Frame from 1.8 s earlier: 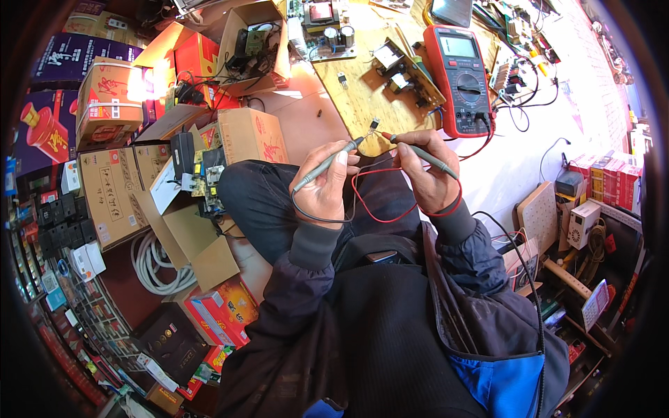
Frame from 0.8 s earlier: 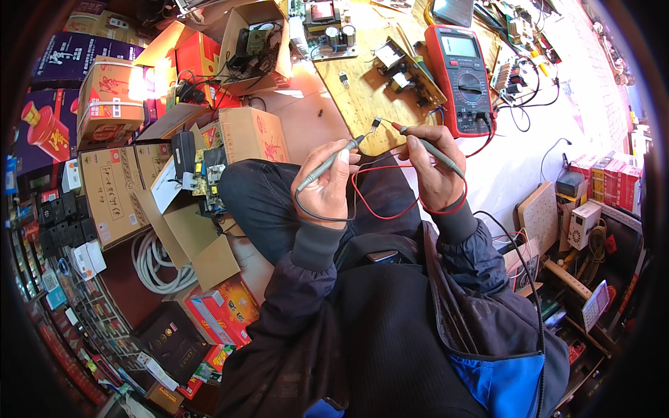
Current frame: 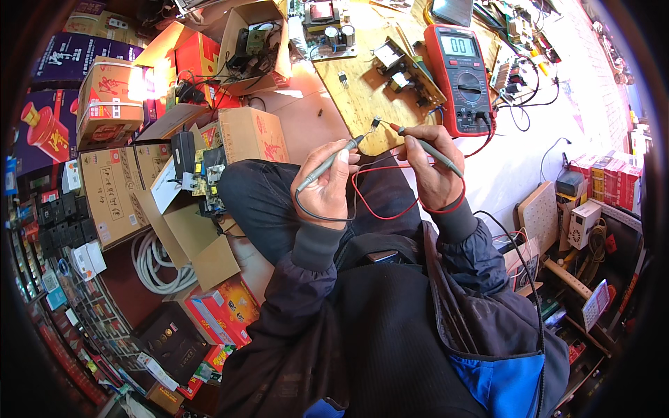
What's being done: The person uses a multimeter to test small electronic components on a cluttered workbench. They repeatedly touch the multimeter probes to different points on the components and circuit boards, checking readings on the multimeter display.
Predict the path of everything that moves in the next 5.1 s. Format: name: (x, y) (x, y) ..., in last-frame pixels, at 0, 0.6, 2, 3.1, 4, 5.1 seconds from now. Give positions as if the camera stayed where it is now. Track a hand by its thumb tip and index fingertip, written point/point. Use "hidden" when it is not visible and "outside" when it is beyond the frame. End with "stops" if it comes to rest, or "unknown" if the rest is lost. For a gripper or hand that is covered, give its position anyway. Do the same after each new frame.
grey multimeter probe with black lead: (318, 170) (308, 177) (341, 208) (347, 179) (307, 181) (296, 184)
grey multimeter probe with red tip and lead: (428, 147) (442, 168) (405, 214) (534, 163) (555, 164) (530, 101)
right hand: (410, 142)/(407, 134) (425, 162)/(420, 149) (408, 227)/(396, 218) (528, 161)/(542, 144) (556, 137)/(548, 131) (514, 90)/(526, 80)

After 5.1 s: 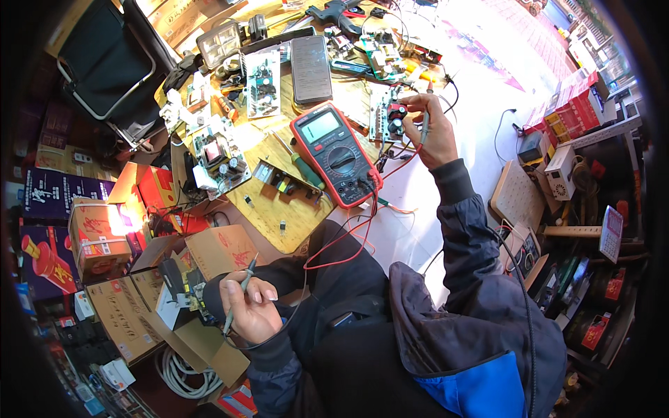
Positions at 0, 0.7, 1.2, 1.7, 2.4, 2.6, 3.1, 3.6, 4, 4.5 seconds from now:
grey multimeter probe with black lead: (239, 294) (246, 289) (254, 284) (258, 281) (342, 200) (352, 150) (351, 129) (357, 132) (365, 132) (365, 132)
grey multimeter probe with red tip and lead: (425, 120) (420, 112) (410, 104) (417, 101) (404, 100) (406, 103) (393, 100) (400, 103) (441, 101) (407, 75)
left hand: (223, 283)/(242, 277) (227, 278)/(250, 273) (239, 271)/(258, 265) (245, 268)/(262, 260) (356, 189)/(351, 170) (368, 141)/(364, 130) (366, 128)/(367, 122) (370, 131)/(370, 122) stops
right hand: (406, 121)/(411, 103) (397, 111)/(405, 94) (392, 106)/(399, 88) (397, 109)/(405, 90) (392, 108)/(398, 91) (393, 109)/(400, 93) (389, 101)/(389, 86) (388, 105)/(392, 86) (417, 95)/(406, 91) (382, 82)/(397, 86)

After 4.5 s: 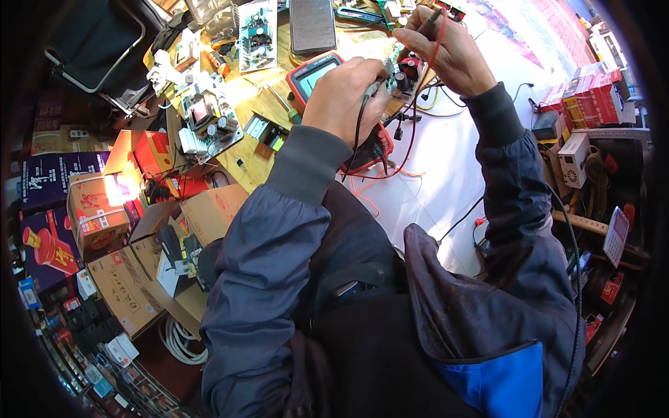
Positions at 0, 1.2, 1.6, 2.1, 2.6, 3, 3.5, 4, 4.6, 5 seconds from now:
grey multimeter probe with red tip and lead: (426, 28) (400, 36) stops
right hand: (397, 32)/(413, 40) (378, 45)/(402, 48) (384, 45)/(403, 49) (382, 45)/(402, 50) (385, 45)/(401, 49) (384, 44)/(400, 50) (386, 45)/(401, 48) (380, 45)/(405, 52) (385, 46)/(402, 49) (385, 45)/(400, 48)

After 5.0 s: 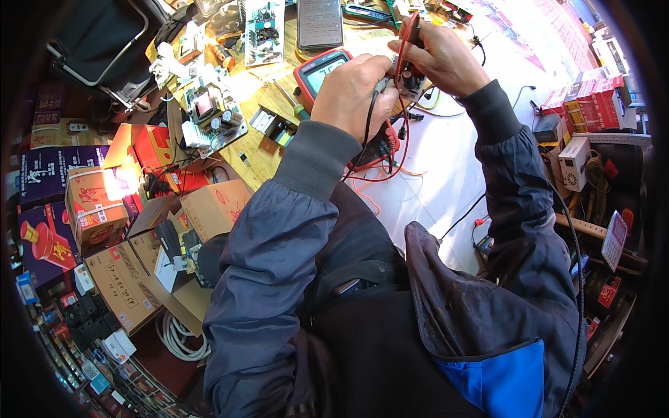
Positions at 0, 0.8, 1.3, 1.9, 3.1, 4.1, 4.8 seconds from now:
grey multimeter probe with black lead: (382, 85) (382, 85) (382, 85) (383, 85) (295, 178) (265, 277) (279, 258)
grey multimeter probe with red tip and lead: (411, 33) (411, 34) (412, 34) (413, 34) (510, 92) (438, 227) (286, 254)
left hand: (392, 89)/(389, 75) (391, 87)/(390, 74) (393, 89)/(389, 75) (394, 89)/(389, 76) (314, 157)/(314, 132) (270, 276)/(258, 256) (284, 265)/(275, 249)
right hand: (393, 43)/(407, 47) (394, 43)/(408, 48) (394, 43)/(409, 48) (393, 43)/(409, 47) (497, 84)/(489, 71) (417, 208)/(411, 185) (307, 251)/(284, 236)

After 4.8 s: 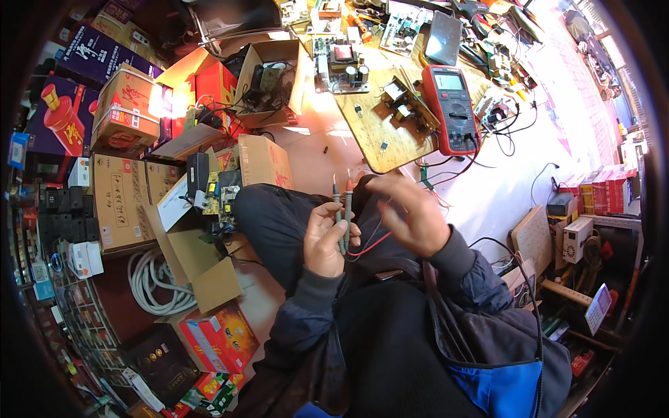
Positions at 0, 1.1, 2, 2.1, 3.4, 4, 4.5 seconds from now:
grey multimeter probe with black lead: (339, 216) (341, 194) (446, 84) (433, 83) (419, 92) stops
grey multimeter probe with red tip and lead: (348, 214) (352, 193) (451, 83) (439, 83) (423, 91) stops
left hand: (344, 223)/(339, 206) (351, 207)/(344, 180) (352, 204)/(353, 190) (348, 206)/(350, 193) (269, 184)/(268, 210) (287, 164)/(281, 190) (295, 14)/(282, 6)
right hand: (385, 210)/(374, 186) (356, 234)/(356, 192) (456, 108)/(455, 91) (445, 103)/(446, 88) (357, 175)/(371, 179) (356, 179)/(372, 184) (355, 186)/(373, 190)

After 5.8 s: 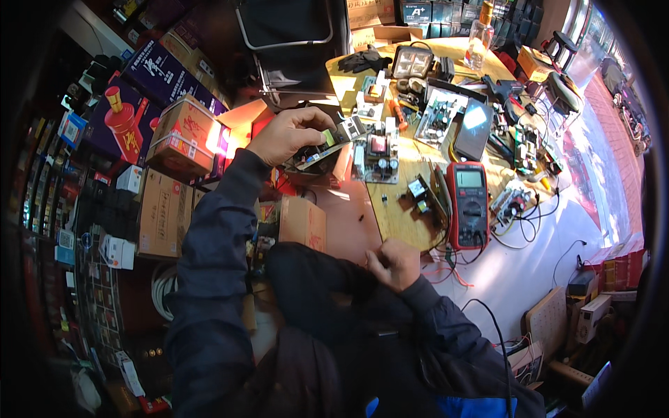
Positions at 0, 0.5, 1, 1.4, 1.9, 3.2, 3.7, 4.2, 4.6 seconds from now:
grey multimeter probe with black lead: (440, 188) (440, 188) (440, 188) (440, 188) (440, 188) (440, 182) (456, 188) (398, 310) (362, 298)
grey multimeter probe with red tip and lead: (444, 188) (444, 188) (444, 188) (444, 188) (444, 188) (445, 182) (463, 186) (411, 312) (450, 291)
circuit board with yellow-green transformer and heatsink: (329, 142) (332, 178) (340, 191) (343, 195) (378, 221) (387, 231) stops
left hand: (321, 139)/(333, 130) (326, 176)/(341, 168) (331, 190)/(343, 184) (337, 195)/(349, 191) (372, 219)/(384, 212) (357, 248)/(354, 230) (368, 279)/(369, 262) (399, 302)/(410, 282) (387, 287)/(388, 274)
right hand: (369, 254)/(381, 260) (368, 254)/(380, 259) (368, 253)/(381, 259) (368, 253)/(381, 259) (411, 269)/(422, 278) (444, 194)/(455, 182) (465, 215)/(473, 201) (407, 323)/(409, 304) (437, 298)/(453, 295)

